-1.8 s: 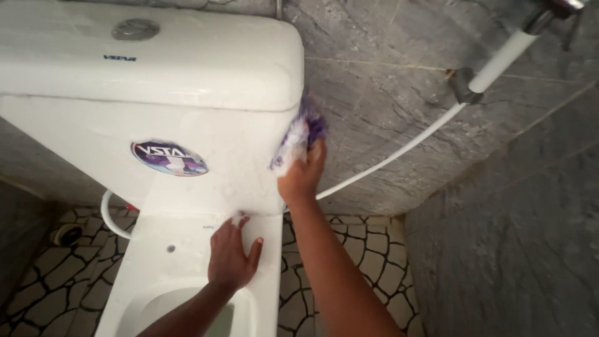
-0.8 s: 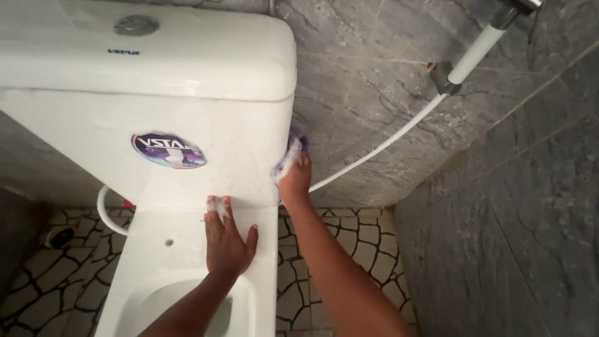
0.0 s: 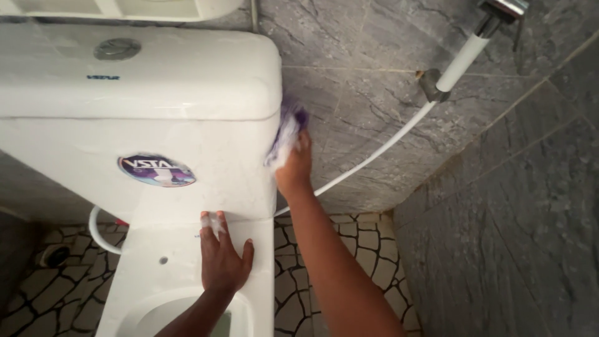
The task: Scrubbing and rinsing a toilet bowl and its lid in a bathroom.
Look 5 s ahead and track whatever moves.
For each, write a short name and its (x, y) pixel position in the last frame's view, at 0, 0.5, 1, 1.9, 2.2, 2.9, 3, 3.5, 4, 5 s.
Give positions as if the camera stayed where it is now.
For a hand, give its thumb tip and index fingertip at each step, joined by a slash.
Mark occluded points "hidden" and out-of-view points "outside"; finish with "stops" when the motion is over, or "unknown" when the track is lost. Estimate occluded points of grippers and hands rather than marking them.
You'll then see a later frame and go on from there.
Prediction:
purple mesh scrubbing cloth: (286, 134) (284, 144) (288, 175) (244, 171) (228, 143) (233, 108) (229, 91) (216, 58) (183, 37) (171, 58)
left hand: (249, 242)/(216, 213) (249, 239)/(217, 209) (250, 239)/(219, 207) (237, 231)/(216, 205) (229, 219)/(199, 195) (225, 136)/(215, 101) (222, 118)/(201, 75) (201, 85)/(196, 44) (167, 67)/(155, 21) (156, 85)/(140, 43)
right hand: (276, 140)/(284, 119) (271, 154)/(286, 129) (286, 168)/(292, 148) (234, 188)/(231, 160) (219, 169)/(187, 135) (258, 130)/(236, 104) (257, 99)/(235, 74) (245, 83)/(216, 62) (219, 67)/(182, 37) (217, 80)/(175, 59)

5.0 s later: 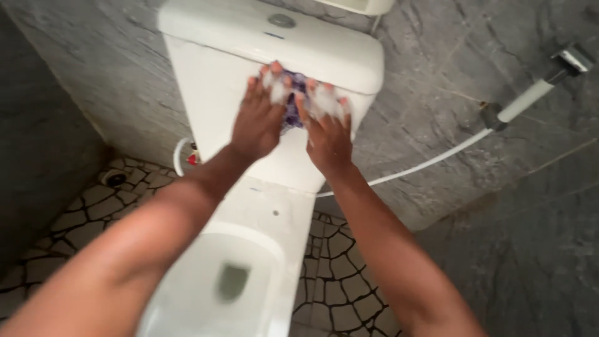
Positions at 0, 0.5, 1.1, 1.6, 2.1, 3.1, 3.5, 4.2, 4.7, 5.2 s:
purple mesh scrubbing cloth: (297, 97) (290, 118) (267, 117) (227, 102) (231, 107) (237, 134) (240, 144) (254, 122) (255, 129) (245, 125)
left hand: (276, 109)/(286, 80) (270, 130)/(282, 102) (252, 130)/(256, 104) (213, 116)/(205, 83) (226, 124)/(216, 91) (230, 146)/(225, 117) (225, 149)/(230, 131) (246, 142)/(246, 115) (246, 145)/(245, 119) (230, 136)/(234, 109)
right hand: (315, 126)/(299, 99) (315, 134)/(299, 116) (293, 140)/(267, 119) (248, 120)/(222, 101) (235, 121)/(222, 103) (249, 143)/(227, 131) (246, 154)/(229, 143) (258, 130)/(239, 117) (264, 136)/(247, 117) (254, 134)/(238, 110)

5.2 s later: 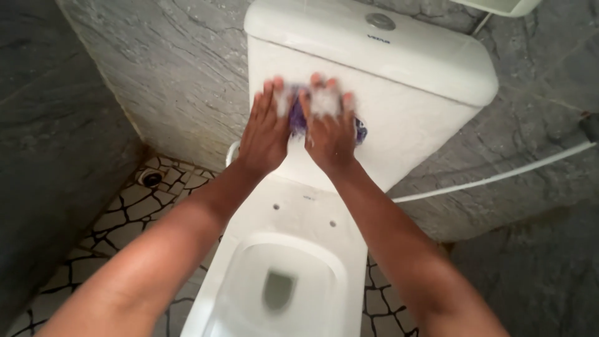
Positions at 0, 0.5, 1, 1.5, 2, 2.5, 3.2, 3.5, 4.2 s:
purple mesh scrubbing cloth: (304, 112) (311, 126) (332, 129) (352, 148) (343, 151) (291, 171) (257, 187) (272, 215) (256, 180)
left hand: (286, 125)/(293, 95) (303, 145)/(299, 113) (325, 147)/(315, 113) (328, 149)/(341, 130) (315, 168)/(322, 151) (263, 208)/(268, 181) (248, 207)/(246, 180) (249, 208)/(249, 178) (249, 210)/(246, 190)
right hand: (313, 123)/(299, 96) (316, 143)/(310, 117) (326, 144)/(321, 126) (353, 158)/(349, 136) (348, 155)/(338, 136) (299, 177)/(277, 161) (258, 192)/(247, 182) (275, 236)/(256, 211) (264, 191)/(250, 175)

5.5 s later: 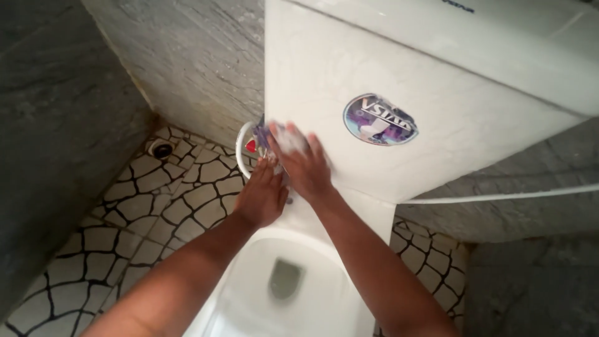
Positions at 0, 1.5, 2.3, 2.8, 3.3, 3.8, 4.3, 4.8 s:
purple mesh scrubbing cloth: (281, 144) (286, 147) (327, 143) (346, 141) (354, 136) (336, 128) (328, 129) (341, 128)
left hand: (286, 188)/(280, 166) (286, 191)/(280, 163) (282, 192)/(269, 155) (281, 190)/(269, 155) (281, 187)/(277, 153) (275, 189)/(277, 157) (271, 188)/(273, 156) (269, 188)/(268, 154)
right hand: (292, 155)/(275, 137) (286, 165)/(279, 139) (310, 171)/(329, 142) (313, 143)/(363, 131) (332, 142)/(385, 127) (316, 153)/(353, 126) (314, 155)/(351, 126) (326, 122)/(386, 102)

